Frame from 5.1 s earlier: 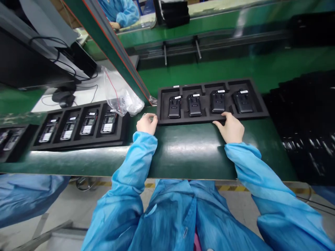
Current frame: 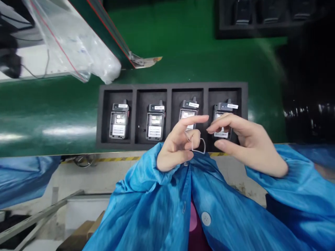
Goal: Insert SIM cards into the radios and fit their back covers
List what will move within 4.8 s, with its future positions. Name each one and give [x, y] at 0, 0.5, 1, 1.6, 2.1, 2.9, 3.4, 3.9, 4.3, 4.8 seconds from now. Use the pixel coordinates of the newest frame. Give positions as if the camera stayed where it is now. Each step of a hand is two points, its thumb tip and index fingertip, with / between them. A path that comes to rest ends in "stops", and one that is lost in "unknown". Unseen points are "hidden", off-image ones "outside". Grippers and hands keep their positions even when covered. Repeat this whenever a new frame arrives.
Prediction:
bunch of translucent gaskets: [197, 143] [196, 134] [205, 136] [209, 137] [196, 104] [210, 117] [210, 114] [211, 110] [213, 107] [212, 116]
translucent rectangular gasket: hidden hidden hidden hidden [226, 125] [223, 117] stops
left hand: [200, 157]/[206, 117] [201, 155]/[204, 114] [206, 153]/[215, 121] [211, 155]/[223, 122] [212, 125]/[217, 124] [214, 142]/[222, 123] [216, 140]/[220, 124] [215, 140]/[221, 117] [218, 139]/[220, 115] [217, 144]/[219, 123]
right hand: [215, 144]/[212, 134] [209, 141]/[210, 137] [219, 138]/[222, 138] [225, 136]/[224, 137] [236, 124]/[234, 124] [234, 117]/[234, 115] [236, 134]/[228, 126] [240, 130]/[231, 115] [239, 129]/[230, 118] [241, 135]/[230, 126]

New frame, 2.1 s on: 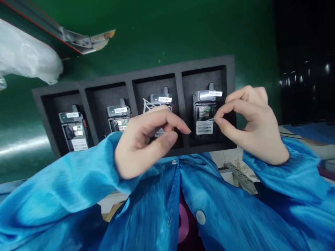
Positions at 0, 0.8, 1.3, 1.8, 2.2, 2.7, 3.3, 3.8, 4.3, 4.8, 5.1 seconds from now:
bunch of translucent gaskets: [152, 107] [189, 112] [188, 108] [188, 102] [190, 98] [190, 111] [189, 101] [188, 113] [181, 126] [147, 142] [128, 144]
translucent rectangular gasket: [207, 121] [205, 110] [205, 112] [204, 112] [205, 112] [206, 112] [205, 113] [206, 113] [206, 113] hidden hidden
left hand: [178, 137]/[188, 131] [195, 143]/[203, 119] [196, 142]/[202, 119] [197, 141]/[202, 110] [200, 140]/[200, 108] [198, 146]/[200, 119] [201, 139]/[200, 108] [195, 144]/[199, 118] [191, 144]/[201, 114] [147, 173]/[164, 128] [124, 155]/[141, 123]
right hand: [219, 119]/[217, 119] [218, 108]/[218, 105] [221, 128]/[212, 119] [226, 122]/[213, 107] [224, 122]/[213, 110] [227, 129]/[213, 120] [227, 123]/[214, 108] [230, 127]/[215, 116] [223, 130]/[213, 116] [158, 137]/[152, 129] [143, 144]/[147, 145]

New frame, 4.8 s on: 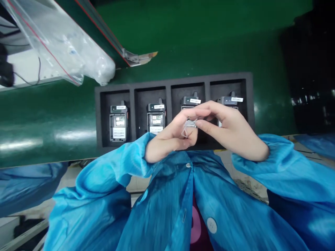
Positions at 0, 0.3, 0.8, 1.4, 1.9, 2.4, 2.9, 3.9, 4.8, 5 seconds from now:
bunch of translucent gaskets: [190, 125] [175, 125] [166, 123] [163, 114] hidden hidden hidden hidden hidden hidden
translucent rectangular gasket: hidden hidden hidden [181, 114] [187, 118] [188, 114] [189, 113] [189, 113] hidden hidden
translucent rectangular gasket: hidden hidden hidden hidden hidden [172, 110] [175, 112] [176, 105] [158, 112] [156, 127]
left hand: [194, 145]/[206, 114] [178, 129]/[187, 111] [159, 115]/[169, 105] [155, 107]/[153, 102] [148, 99]/[152, 92] [179, 131]/[185, 119] [182, 136]/[187, 118] [188, 133]/[186, 109] [168, 140]/[173, 140] [143, 145]/[153, 148]
right hand: [197, 123]/[193, 117] [188, 126]/[189, 128] [185, 121]/[189, 122] [192, 112]/[195, 116] [193, 116]/[194, 117] [194, 109]/[195, 110] [206, 124]/[197, 119] [206, 120]/[196, 111] [184, 128]/[170, 113] [164, 129]/[164, 131]

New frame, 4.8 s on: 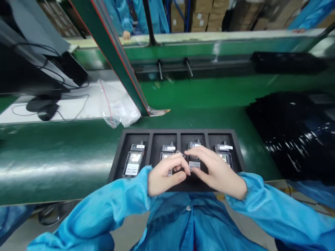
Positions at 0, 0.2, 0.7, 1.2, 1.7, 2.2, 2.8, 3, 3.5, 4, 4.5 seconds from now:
translucent rectangular gasket: [180, 155] [178, 166] [162, 167] [160, 161] [167, 160] stops
left hand: [189, 177]/[188, 177] [174, 180]/[174, 183] [145, 168]/[145, 180] [146, 160]/[146, 174] [154, 176]/[159, 169] [163, 182]/[164, 163] [167, 183]/[166, 163] [166, 184]/[165, 162] [169, 180]/[165, 159] [168, 174]/[165, 156] [167, 174]/[165, 156]
right hand: [195, 168]/[186, 156] [182, 168]/[181, 169] [167, 170]/[166, 162] [168, 162]/[168, 164] [171, 159]/[172, 161] [174, 155]/[175, 157] [172, 156]/[173, 154] [177, 164]/[173, 162] [182, 165]/[175, 158] [181, 163]/[173, 156] [180, 162]/[170, 156]

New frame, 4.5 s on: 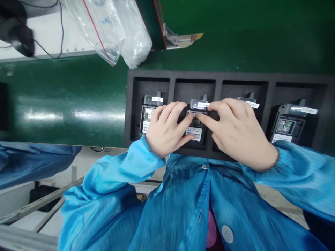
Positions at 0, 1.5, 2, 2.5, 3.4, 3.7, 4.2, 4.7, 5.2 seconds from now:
black foam tray of open radios: [218, 116] [218, 116] [218, 116] [218, 116] [218, 116] [218, 116] [218, 116] [221, 116] [248, 114]
bunch of translucent gaskets: hidden hidden hidden hidden hidden [134, 100] [125, 111] [137, 122] [142, 127]
translucent rectangular gasket: hidden hidden hidden hidden hidden hidden [172, 130] [233, 110] [208, 119]
left hand: [195, 138]/[193, 114] outside unknown
right hand: [217, 125]/[201, 114] [227, 139]/[216, 127] [228, 141]/[217, 128] [238, 141]/[226, 128] [242, 130]/[226, 117] [164, 120]/[166, 77] [172, 118]/[176, 115] [221, 105]/[215, 108] [208, 112]/[212, 115]

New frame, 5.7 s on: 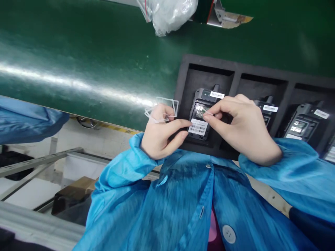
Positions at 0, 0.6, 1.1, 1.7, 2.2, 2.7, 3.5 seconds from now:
bunch of translucent gaskets: [162, 110] [173, 114] [174, 116] [174, 115] [175, 115] [176, 113] [180, 101]
left hand: [184, 133]/[190, 123] [188, 133]/[194, 123] [187, 135]/[196, 122] [190, 135]/[198, 116] [191, 137]/[199, 117] [194, 136]/[198, 116] [193, 122]/[198, 105]
right hand: [207, 116]/[207, 119] [206, 116]/[206, 111] [205, 112]/[207, 114] [217, 115]/[213, 105] [219, 133]/[209, 123] [220, 131]/[212, 119] [225, 122]/[210, 110]

